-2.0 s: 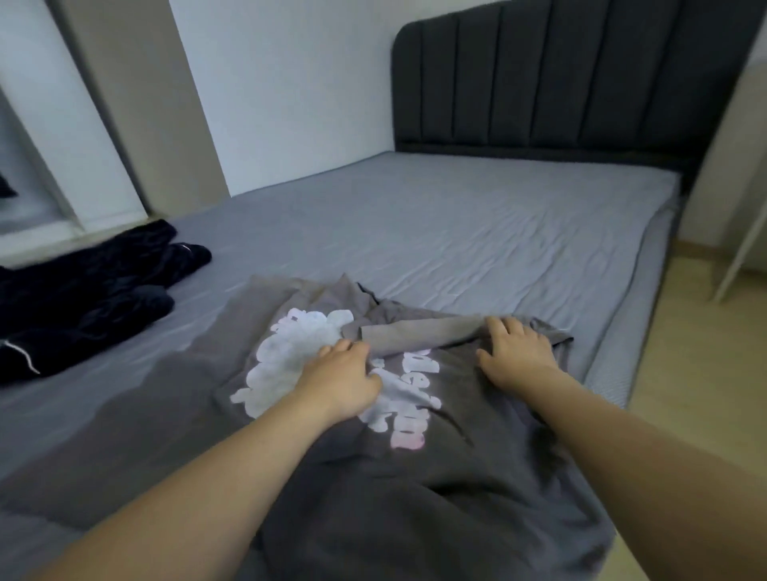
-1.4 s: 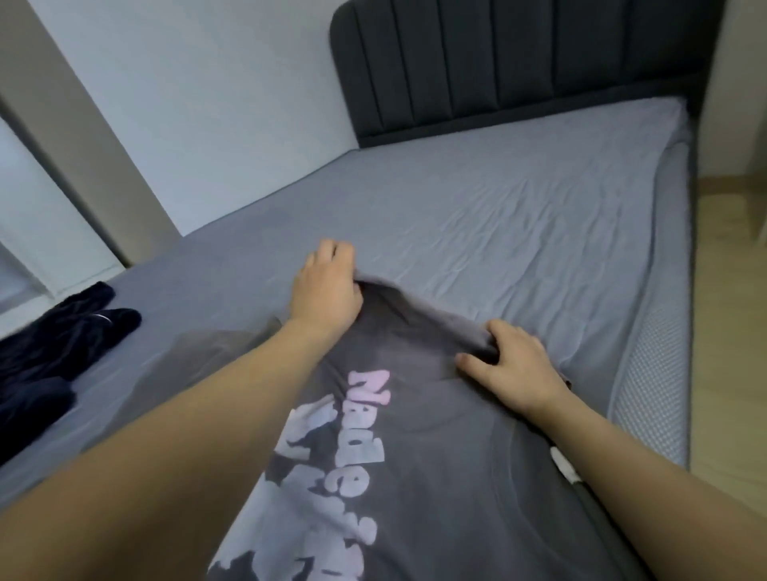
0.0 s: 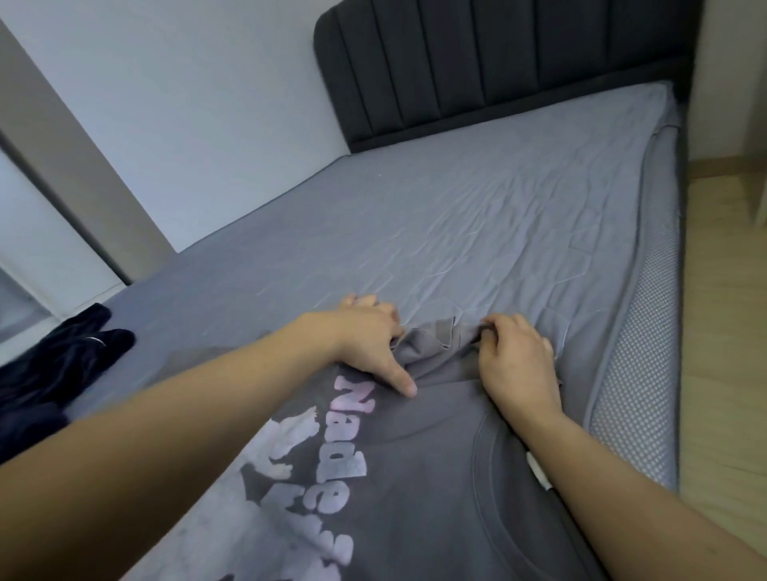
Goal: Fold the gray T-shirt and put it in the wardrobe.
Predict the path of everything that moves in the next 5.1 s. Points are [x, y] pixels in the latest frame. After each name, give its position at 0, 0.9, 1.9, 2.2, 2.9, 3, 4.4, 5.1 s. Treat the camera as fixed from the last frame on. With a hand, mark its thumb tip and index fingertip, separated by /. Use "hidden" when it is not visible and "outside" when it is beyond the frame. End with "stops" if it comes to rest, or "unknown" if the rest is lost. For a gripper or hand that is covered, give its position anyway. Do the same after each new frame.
gray printed T-shirt: [342, 491] [325, 509] [320, 509] [323, 500] [311, 505] [312, 513] outside outside
left hand: [417, 388]/[382, 356] [372, 405]/[371, 387] [351, 349]/[344, 351] [334, 303]/[324, 320] [347, 358]/[331, 327] [399, 369]/[387, 335] outside outside
right hand: [492, 332]/[485, 325] [465, 322]/[466, 333] [466, 311]/[462, 331] [473, 315]/[479, 318] [469, 322]/[482, 308] [462, 322]/[483, 303] outside outside

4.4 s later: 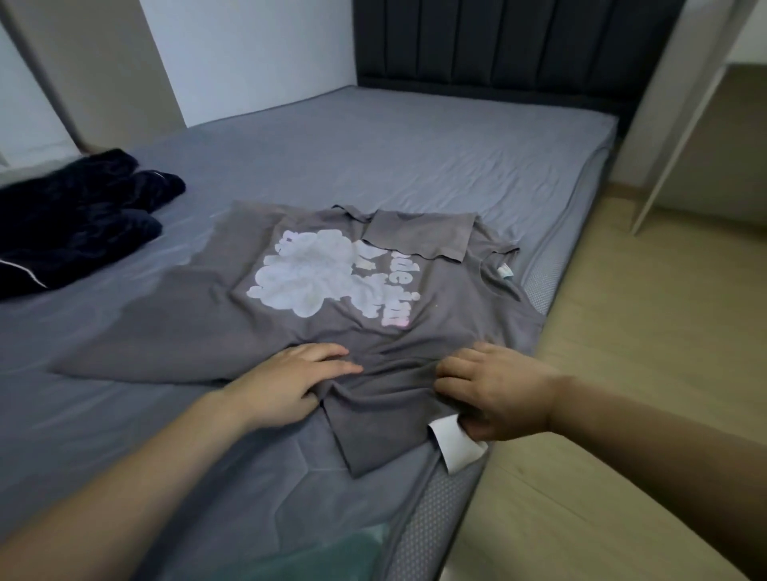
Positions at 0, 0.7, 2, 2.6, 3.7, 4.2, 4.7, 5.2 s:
gray printed T-shirt: [342, 311] [332, 296] [356, 299] [366, 289] [331, 298] [330, 299] [324, 306] [304, 307]
left hand: [311, 388]/[362, 364] [368, 317]/[361, 323] [534, 385]/[501, 363] [520, 315]/[509, 329] [471, 347]/[434, 310] [460, 375]/[439, 336] [121, 341]/[88, 361] [134, 340]/[121, 334]
right hand: [462, 420]/[440, 391] [481, 344]/[503, 367] [508, 268]/[515, 273] [506, 246]/[514, 248] [429, 234]/[450, 222] [415, 256]/[435, 240] [274, 260]/[283, 253] [228, 224]/[241, 210]

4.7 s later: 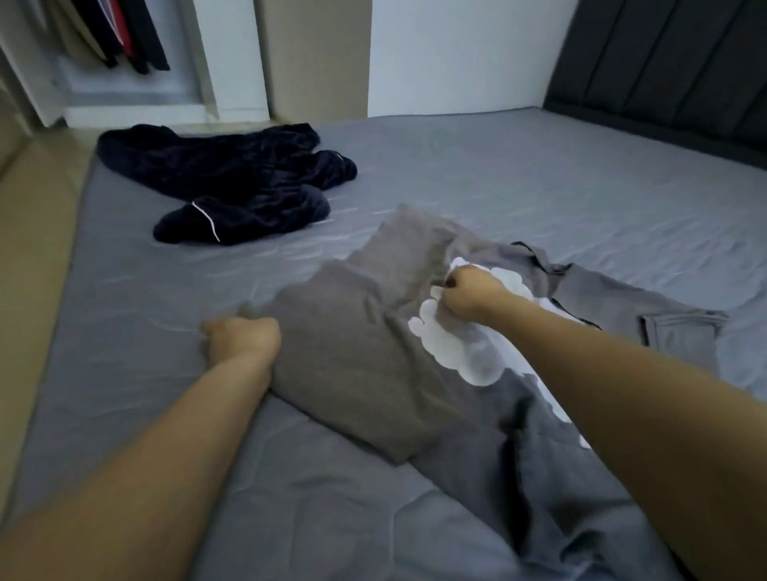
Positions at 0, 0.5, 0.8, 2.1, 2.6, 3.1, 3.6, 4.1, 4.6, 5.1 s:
gray printed T-shirt: [479, 365] [447, 352] [437, 356] [642, 392] [596, 423] [571, 440] [545, 398] [545, 385] [547, 376] [537, 369]
left hand: [265, 329]/[230, 335] [275, 328]/[264, 316] [278, 325]/[268, 313] outside unknown
right hand: [440, 290]/[449, 283] [390, 227]/[405, 214] [386, 217]/[408, 211] unknown

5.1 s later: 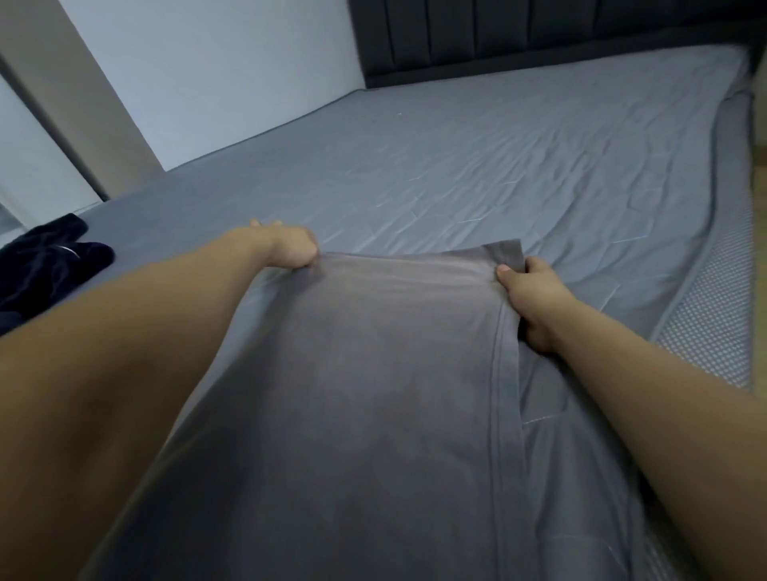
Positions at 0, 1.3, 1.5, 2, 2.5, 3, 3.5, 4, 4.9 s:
gray printed T-shirt: [372, 413] [305, 544] [286, 568] outside outside hidden hidden [195, 533] outside
left hand: [302, 261]/[305, 261] outside outside outside outside unknown
right hand: [499, 265]/[497, 264] outside outside outside outside unknown

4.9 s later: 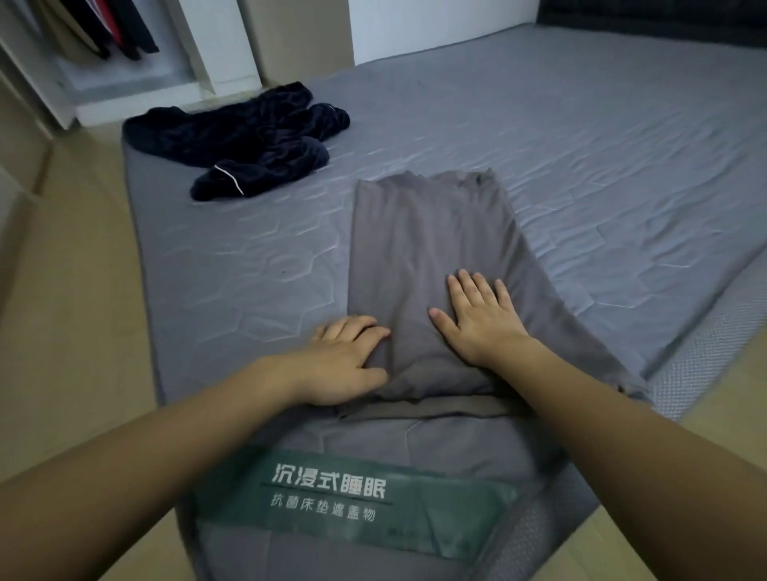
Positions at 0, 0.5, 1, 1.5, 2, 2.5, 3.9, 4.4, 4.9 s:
gray printed T-shirt: [443, 294] [443, 295] [447, 298] [446, 293] [442, 295] [449, 267] [427, 230] [423, 234] [423, 214]
left hand: [392, 372]/[390, 328] [354, 401]/[362, 369] [399, 396]/[400, 378] [406, 384]/[421, 367] [404, 402]/[402, 403] [377, 295]/[374, 297] [352, 177]/[350, 176] [363, 185]/[356, 187] [434, 229]/[427, 209]
right hand: [433, 309]/[453, 274] [449, 316]/[462, 282] [452, 319]/[465, 285] [466, 343]/[471, 301] [525, 416]/[484, 347] [578, 292]/[557, 296] [501, 148]/[502, 160] [468, 163]/[474, 151] [447, 198]/[455, 181]

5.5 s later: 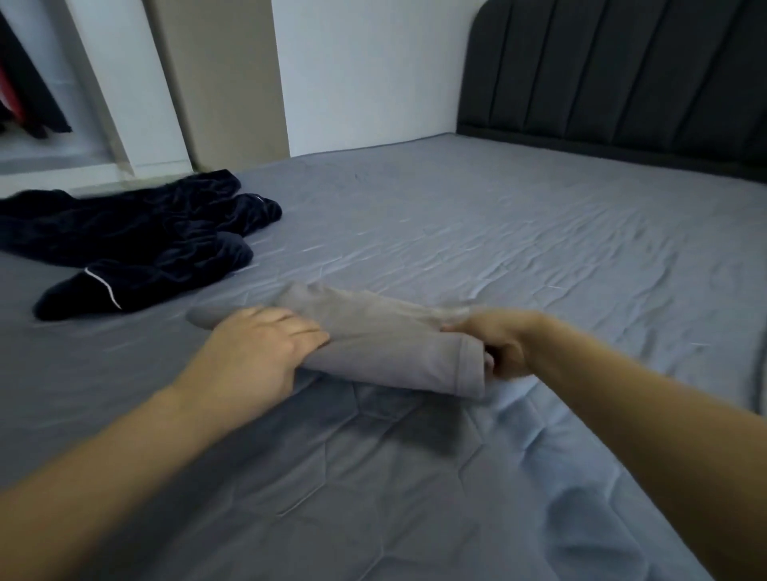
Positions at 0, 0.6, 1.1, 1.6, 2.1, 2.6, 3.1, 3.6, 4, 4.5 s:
gray printed T-shirt: [372, 341] [351, 380] [247, 95] hidden hidden hidden outside outside outside outside
left hand: [288, 361]/[318, 351] [384, 485]/[394, 442] outside unknown
right hand: [440, 332]/[441, 351] [455, 320]/[456, 330] outside unknown

